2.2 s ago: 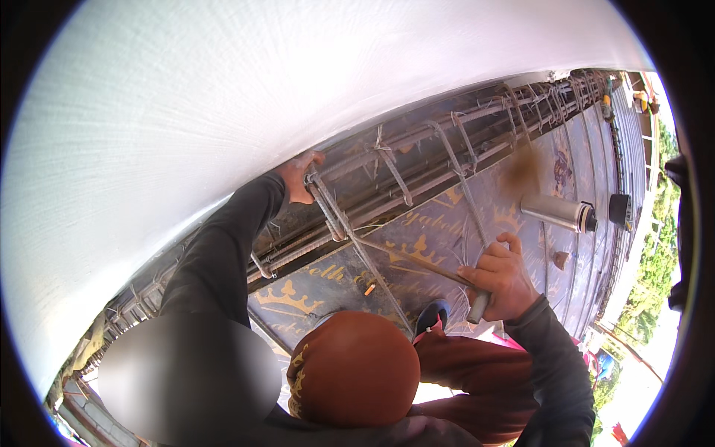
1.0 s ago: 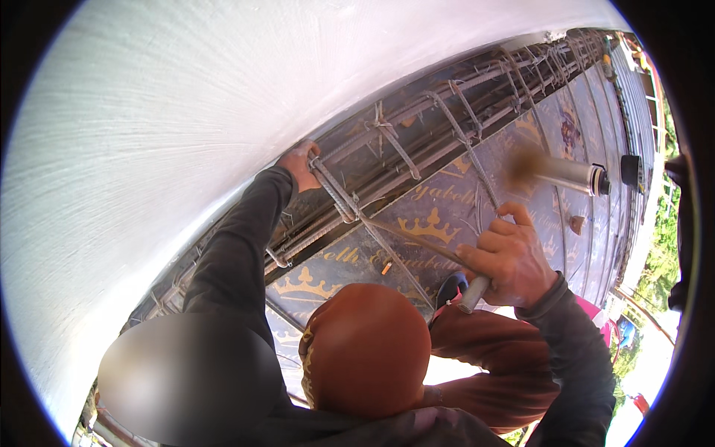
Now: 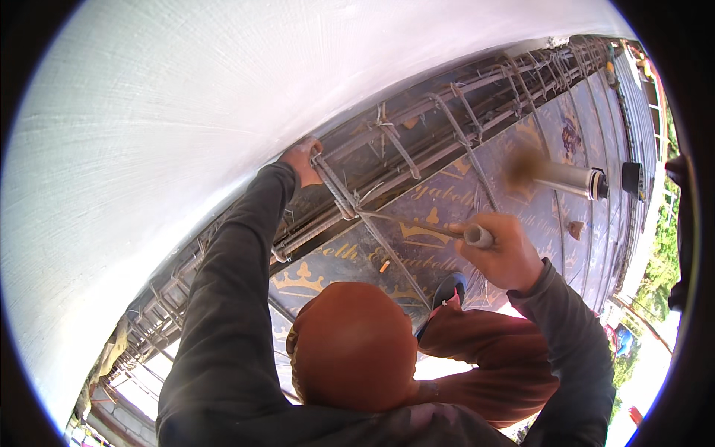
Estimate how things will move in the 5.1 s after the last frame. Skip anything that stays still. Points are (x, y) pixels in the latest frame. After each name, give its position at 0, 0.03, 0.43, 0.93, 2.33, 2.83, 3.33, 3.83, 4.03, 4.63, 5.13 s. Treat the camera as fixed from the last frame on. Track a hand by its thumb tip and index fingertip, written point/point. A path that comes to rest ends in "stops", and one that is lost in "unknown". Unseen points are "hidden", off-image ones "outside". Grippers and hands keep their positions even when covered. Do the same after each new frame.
T-handled metal rebar tying hook: (442, 230) (443, 229) (446, 260) (438, 229) (438, 211) (440, 194) (447, 244) (437, 239) (445, 218) (450, 196) (452, 191)
right hand: (465, 250)/(461, 237) (465, 248)/(462, 237) (459, 261)/(455, 252) (474, 224)/(456, 225) (470, 216)/(472, 211) (433, 202)/(476, 194) (458, 217)/(455, 248) (445, 205)/(436, 225) (463, 200)/(452, 199) (503, 218)/(478, 189) (479, 185)/(494, 181)

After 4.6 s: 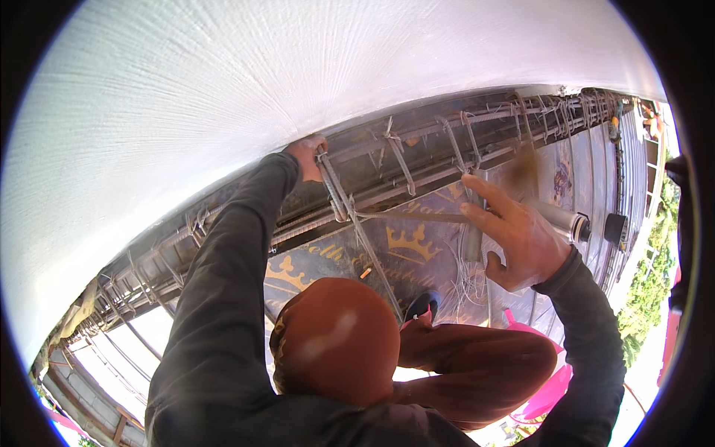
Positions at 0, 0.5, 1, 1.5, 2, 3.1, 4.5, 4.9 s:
T-handled metal rebar tying hook: (447, 218) (448, 214) (429, 258) (407, 292) (393, 290) (406, 288) (414, 242) (416, 232)
right hand: (492, 245)/(474, 216) (473, 213)/(489, 211) (436, 294)/(448, 275) (401, 322)/(422, 330) (408, 301)/(408, 322) (425, 300)/(426, 276) (430, 250)/(443, 254) (426, 252)/(437, 240)

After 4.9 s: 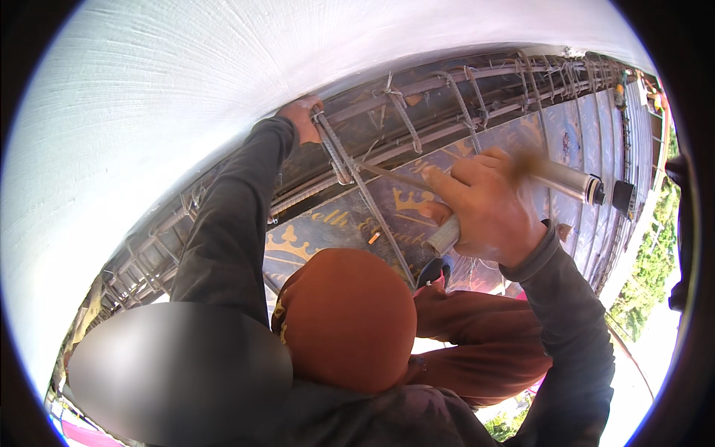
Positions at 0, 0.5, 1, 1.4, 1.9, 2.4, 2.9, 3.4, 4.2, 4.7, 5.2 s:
T-handled metal rebar tying hook: (425, 188) (430, 211) (430, 202) (438, 180) (436, 177) (424, 155) (449, 157) (451, 175) (512, 246) (483, 236) (531, 219)
left hand: (319, 134)/(316, 116) (314, 132)/(315, 114) (315, 135)/(314, 115) (316, 137)/(313, 116) (317, 137)/(315, 116) (318, 138)/(314, 117) (316, 135)/(315, 116) (318, 140)/(317, 107) (363, 186)/(317, 166) (302, 231)/(290, 227) (282, 283)/(275, 282)
right hand: (437, 209)/(449, 196) (444, 228)/(445, 216) (431, 225)/(450, 215) (436, 196)/(471, 193) (424, 216)/(437, 202) (411, 142)/(417, 153) (462, 106)/(454, 115) (436, 169)/(441, 181) (521, 250)/(516, 249) (503, 235)/(501, 225) (552, 223)/(539, 196)

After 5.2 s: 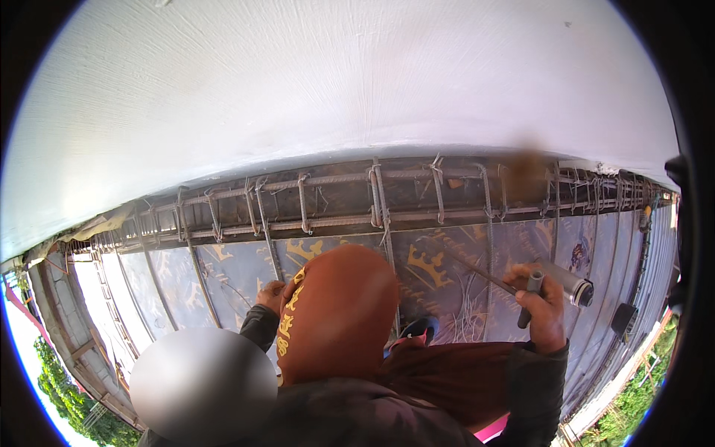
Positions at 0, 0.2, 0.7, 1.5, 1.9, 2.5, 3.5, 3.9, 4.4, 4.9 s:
T-handled metal rebar tying hook: (505, 286) (496, 282) (450, 251) (447, 235) (443, 243) (439, 262) (443, 269) (428, 269) hidden hidden
left hand: (289, 288)/(282, 286) (268, 302)/(263, 295) (271, 323)/(267, 320) (275, 309)/(271, 310) (243, 289)/(243, 289) (326, 180)/(335, 164) (223, 302)/(217, 306) (251, 302)/(227, 302) (272, 224)/(263, 206) (314, 161)/(309, 155)
right hand: (521, 292)/(516, 270) (520, 286)/(516, 264) (443, 231)/(454, 228) (436, 215)/(445, 214) (431, 223)/(439, 222) (437, 273)/(440, 257) (436, 258)/(440, 245) (420, 261)/(425, 250) (407, 253)/(408, 234) (399, 217)/(408, 202)

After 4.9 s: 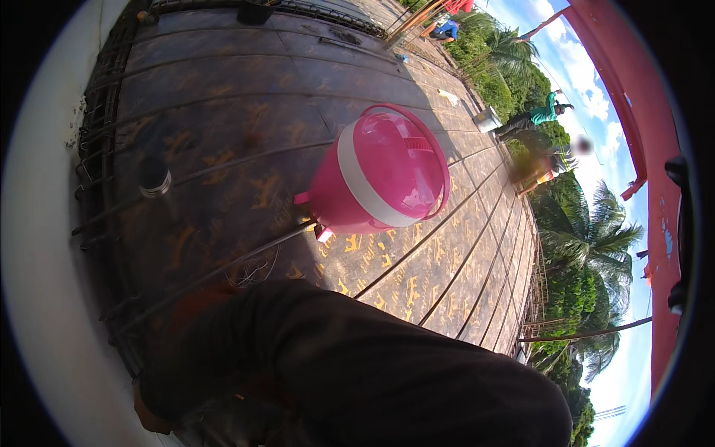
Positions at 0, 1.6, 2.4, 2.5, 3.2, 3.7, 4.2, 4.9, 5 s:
T-handled metal rebar tying hook: hidden hidden (218, 437) (220, 437) (213, 441) (205, 432) (212, 429) (218, 381) (230, 374)
thin piece of tie wire: hidden (141, 418) outside outside outside (241, 441) (237, 427) (218, 436) (216, 432)
left hand: outside (147, 428)/(114, 414) outside outside outside outside outside outside outside
right hand: (180, 434)/(167, 418) (123, 399)/(126, 390) (224, 445)/(204, 444) (226, 444)/(206, 443) (230, 446)/(221, 439) (222, 427)/(218, 426) (225, 421)/(216, 415) (208, 389)/(211, 379) (218, 383)/(218, 372)

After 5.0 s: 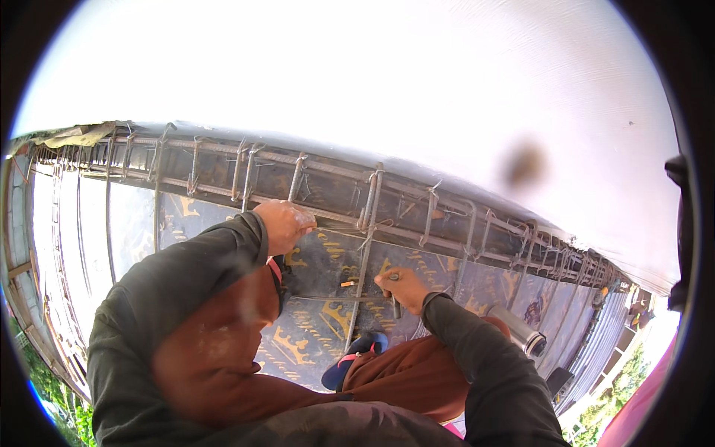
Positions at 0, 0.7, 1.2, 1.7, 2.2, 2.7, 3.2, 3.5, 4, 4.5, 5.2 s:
T-handled metal rebar tying hook: (375, 297) (357, 287) stops
thin piece of tie wire: (338, 232) (339, 245) (352, 241) (354, 220) (356, 216) (355, 208) (361, 204) (360, 201) (362, 196) (371, 197) (371, 186)
left hand: (306, 230)/(309, 226) (312, 247)/(313, 243) (332, 249)/(331, 257) (326, 224)/(323, 224) (342, 212)/(342, 210) (344, 201)/(344, 203) (351, 201)/(350, 206) (350, 196)/(348, 200) (349, 198)/(348, 202) (351, 201)/(347, 208) (358, 195)/(361, 185)
right hand: (375, 279)/(379, 282) (360, 256)/(360, 256) (369, 227)/(374, 232) (400, 202)/(409, 198) (394, 204)/(399, 202) (392, 193)/(396, 188) (389, 189)/(393, 184) (388, 184)/(392, 180) (387, 181)/(389, 181) (389, 189)/(391, 190) (382, 185)/(385, 187)

